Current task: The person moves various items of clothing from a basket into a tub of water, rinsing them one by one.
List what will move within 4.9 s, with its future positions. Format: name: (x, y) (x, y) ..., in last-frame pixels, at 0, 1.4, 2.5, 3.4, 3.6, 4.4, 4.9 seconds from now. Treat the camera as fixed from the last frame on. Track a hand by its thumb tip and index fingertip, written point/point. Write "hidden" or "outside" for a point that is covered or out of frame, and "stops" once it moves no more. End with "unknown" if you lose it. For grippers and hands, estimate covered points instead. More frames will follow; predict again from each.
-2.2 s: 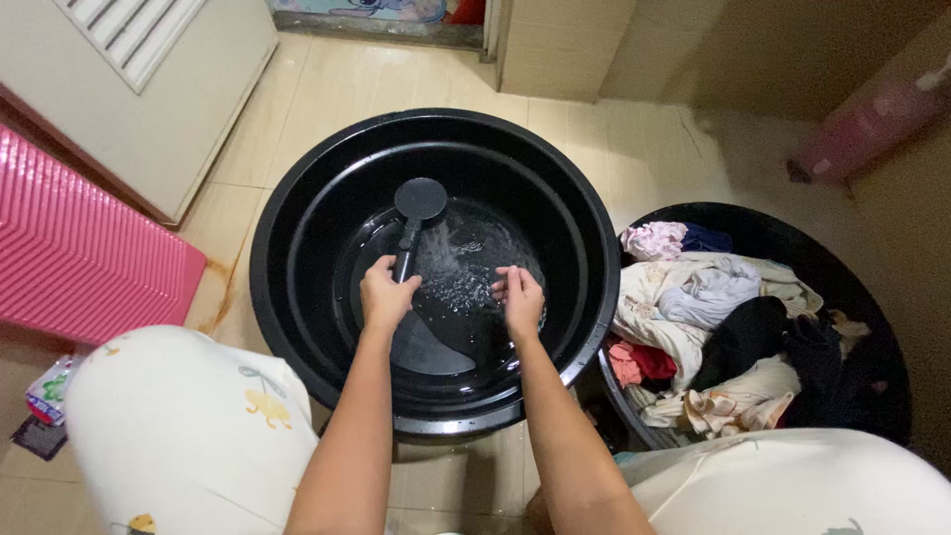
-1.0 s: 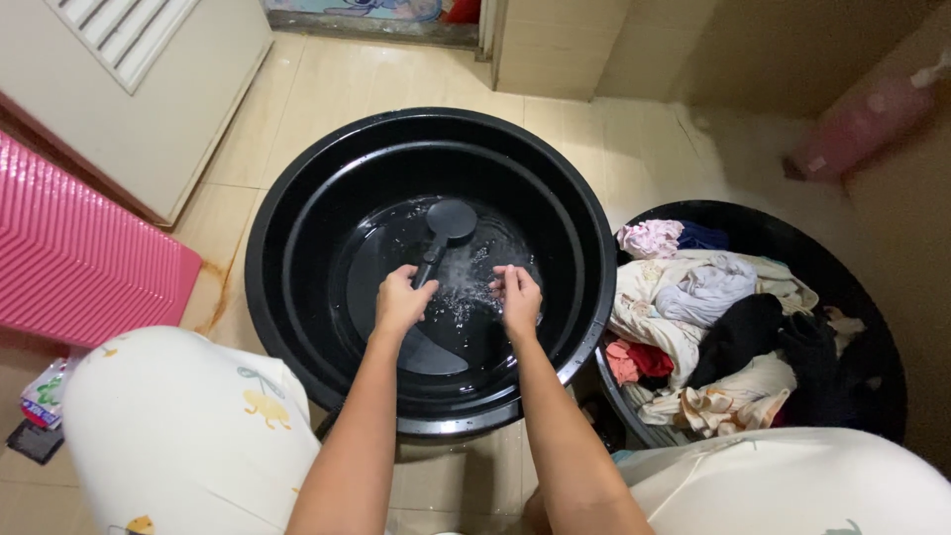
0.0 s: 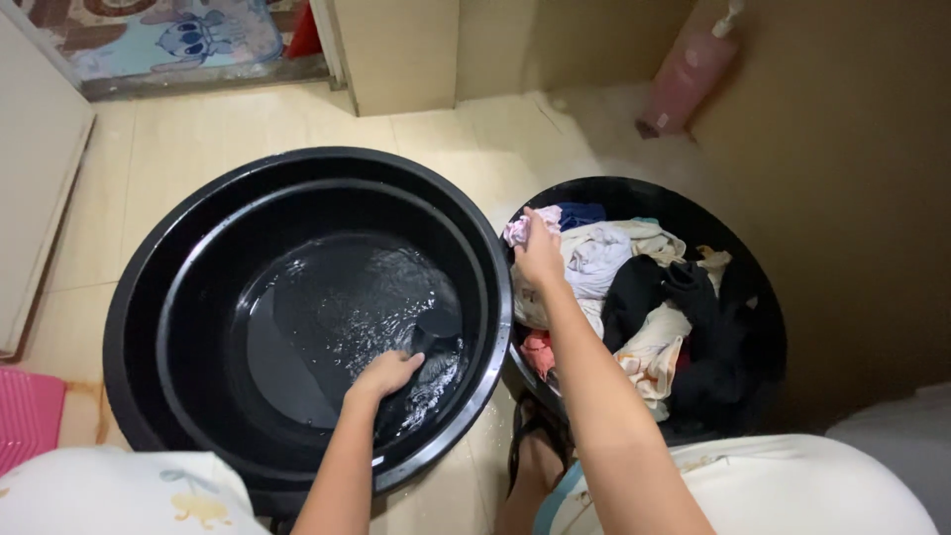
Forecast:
black handheld shower head: (432, 333) (368, 385) stops
small pink floral garment: (530, 226) (324, 339) (323, 396) stops
plain black garment: (632, 297) (632, 297) (632, 297) (617, 293) (515, 267) (342, 329) (318, 294)
left hand: (419, 358)/(409, 362) (291, 295)/(321, 302) (367, 297)/(363, 298) (478, 319)/(475, 308) (478, 326)/(473, 302) (332, 354)/(304, 338) (433, 306)/(435, 294)
right hand: (518, 250)/(529, 213) (382, 276)/(356, 296) (480, 232)/(483, 225) (572, 201)/(559, 210) (436, 204)/(427, 204) (384, 278)/(402, 252) (596, 242)/(625, 244)

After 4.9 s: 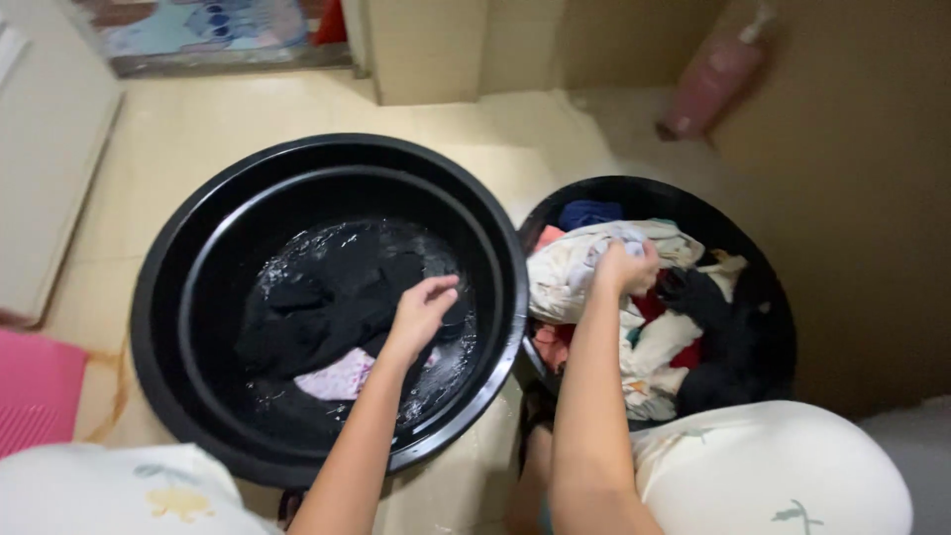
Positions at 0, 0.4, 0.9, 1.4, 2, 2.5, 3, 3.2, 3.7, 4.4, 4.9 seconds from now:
white printed T-shirt: (624, 247) (617, 255) (389, 262) (342, 286) (317, 348) stops
off-white garment with faint floral print: (565, 270) (565, 270) (565, 270) (565, 270) (565, 270) (591, 265) (603, 260) (610, 255) (461, 241) (319, 312) (336, 286)
left hand: (452, 295)/(455, 283) (477, 302)/(485, 295) (350, 250)/(379, 240) (257, 296)/(246, 293) (282, 307)/(266, 327) (483, 269)/(483, 263) (517, 310)/(519, 312) (506, 298)/(512, 300) (416, 227)/(463, 239) (300, 225)/(331, 226) (232, 207)/(251, 216)
right hand: (617, 243)/(646, 246) (628, 262)/(649, 282) (430, 225)/(434, 215) (457, 230)/(448, 214) (393, 277)/(389, 266) (569, 265)/(570, 240) (559, 295)/(577, 281) (612, 237)/(629, 235) (473, 199)/(471, 181) (402, 241)/(379, 280) (423, 242)/(431, 232)

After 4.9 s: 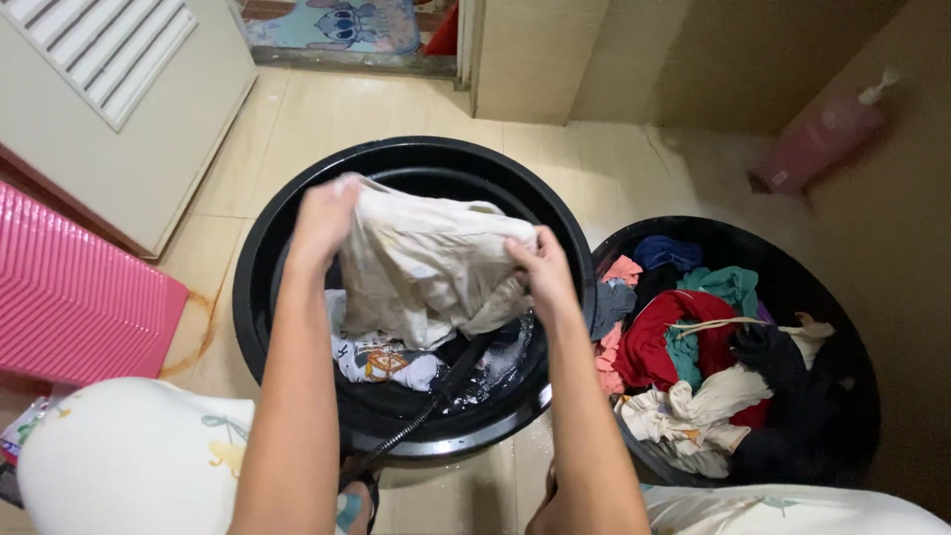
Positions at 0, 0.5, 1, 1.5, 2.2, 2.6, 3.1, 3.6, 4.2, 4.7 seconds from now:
off-white garment with faint floral print: (428, 265) (390, 282) (426, 297) (426, 336) stops
dark grey garment: (783, 383) (783, 383) (783, 383) (783, 383) (793, 398) (732, 336) (521, 260) (465, 217) (416, 264) (386, 181)
left hand: (351, 180)/(362, 192) (212, 142)/(218, 126) (413, 334)/(415, 312) (549, 298)/(552, 277) (608, 361)/(621, 342) (605, 332)/(600, 291) (503, 248)/(521, 255) (375, 178)/(396, 173) (331, 244)/(351, 242) (262, 210)/(280, 204)
right hand: (509, 241)/(516, 233) (559, 223)/(577, 192) (470, 308)/(467, 298) (652, 247)/(649, 237) (745, 326)/(748, 344) (626, 222)/(623, 242) (542, 252)/(550, 212) (552, 279)/(568, 261) (481, 255)/(491, 235) (497, 171)/(482, 139)

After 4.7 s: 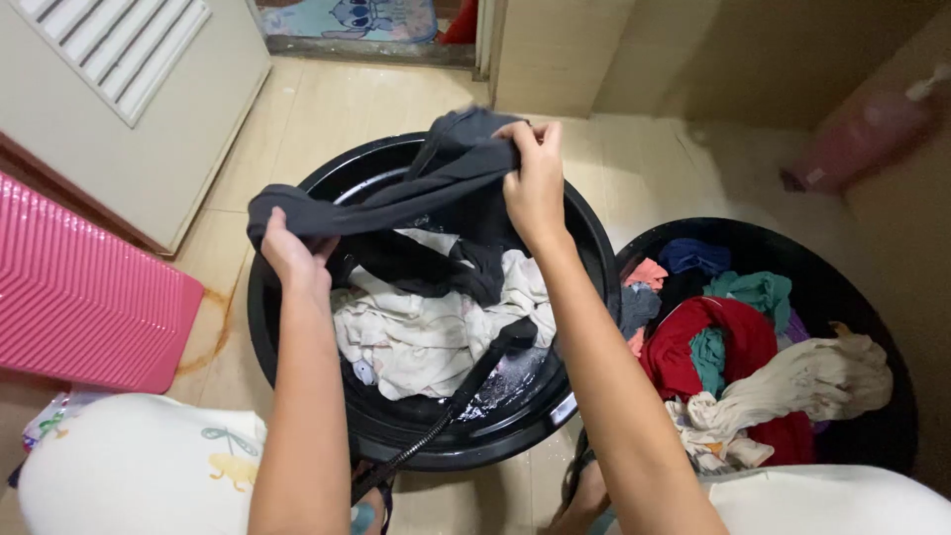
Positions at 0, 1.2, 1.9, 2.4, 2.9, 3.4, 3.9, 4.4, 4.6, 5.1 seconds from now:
dark grey garment: (409, 201) (432, 293) stops
red garment with white piping: (706, 342) (718, 333) (583, 253) (484, 260) (427, 252) (424, 178) (437, 266) (449, 264) stops
cream garment with orange and purple print: (780, 386) (780, 386) (780, 386) (780, 386) (780, 386) (780, 386) (780, 386) (780, 386) (810, 381) (794, 371)
left hand: (277, 213)/(296, 206) (586, 318)/(596, 322) (542, 210)/(580, 215) (422, 215)/(428, 203) (317, 215)/(279, 211) (244, 181)/(227, 166) (389, 311)/(371, 313) (609, 313)/(611, 296) (644, 349)/(650, 333) (616, 319)/(626, 316)
right hand: (521, 178)/(506, 144) (654, 329)/(678, 338) (574, 246)/(576, 250) (579, 323)/(605, 287) (540, 256)/(546, 222) (543, 162)/(529, 136) (492, 319)/(491, 301) (741, 286)/(768, 288) (743, 363)/(797, 381) (781, 327)/(790, 344)

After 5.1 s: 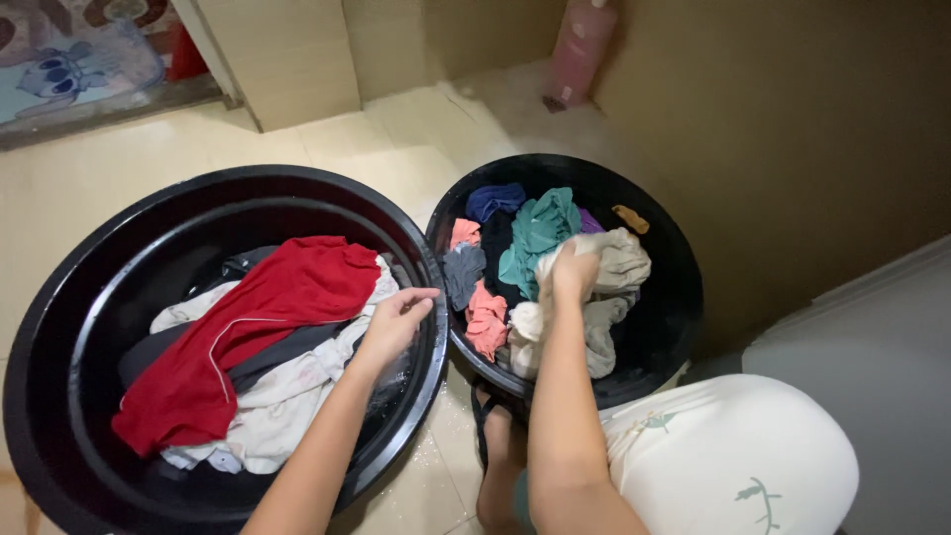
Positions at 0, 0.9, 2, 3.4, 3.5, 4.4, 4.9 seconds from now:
cream garment with orange and purple print: (594, 270) (218, 348) (224, 358) (262, 353) (258, 352) (210, 382) (201, 407)
left hand: (429, 305)/(439, 296) (142, 309)/(198, 285) (148, 384)/(133, 371) (230, 401)/(192, 381) (239, 385)/(188, 365) (337, 336)/(330, 324) (439, 318)/(442, 300)
right hand: (570, 239)/(585, 249) (218, 292)/(224, 284) (337, 290)/(352, 279) (341, 319)/(342, 300) (342, 288)/(342, 265) (322, 277)/(307, 268) (515, 289)/(564, 281)

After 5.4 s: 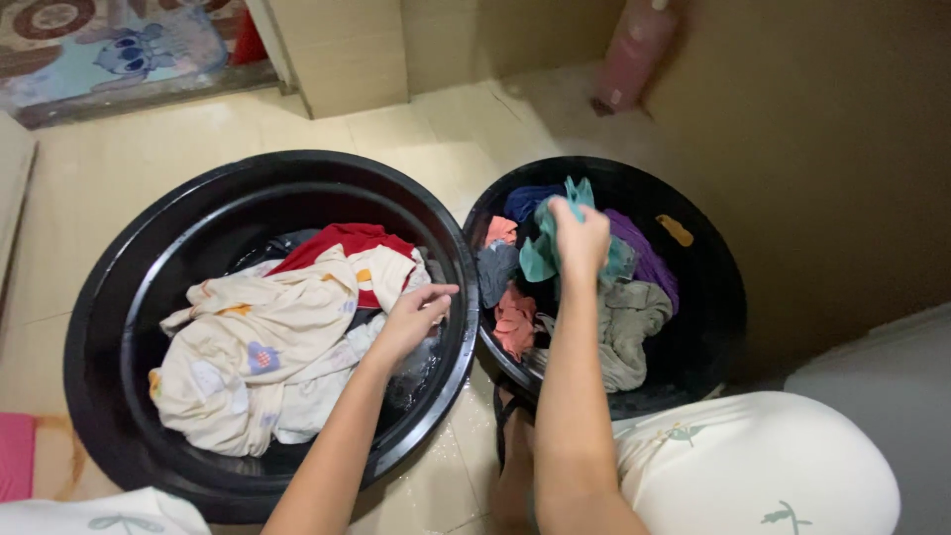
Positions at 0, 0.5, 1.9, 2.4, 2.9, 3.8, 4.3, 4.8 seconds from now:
teal shirt: (568, 238) (295, 281) outside (185, 337) (248, 311) outside stops
black garment with white print: (532, 290) (532, 290) (532, 290) (532, 290) (532, 290) (546, 283) (319, 263) (273, 317)
left hand: (446, 301)/(455, 291) (334, 278)/(297, 245) outside (188, 374)/(167, 366) (251, 337)/(226, 345) (433, 309)/(439, 304) (288, 265)/(298, 246) (217, 370)/(164, 322)
right hand: (554, 203)/(565, 210) (343, 225)/(326, 227) (303, 152)/(291, 150) (384, 318)/(385, 275) (405, 244)/(403, 233) (544, 230)/(557, 231) (371, 270)/(373, 251) (381, 217)/(391, 197)

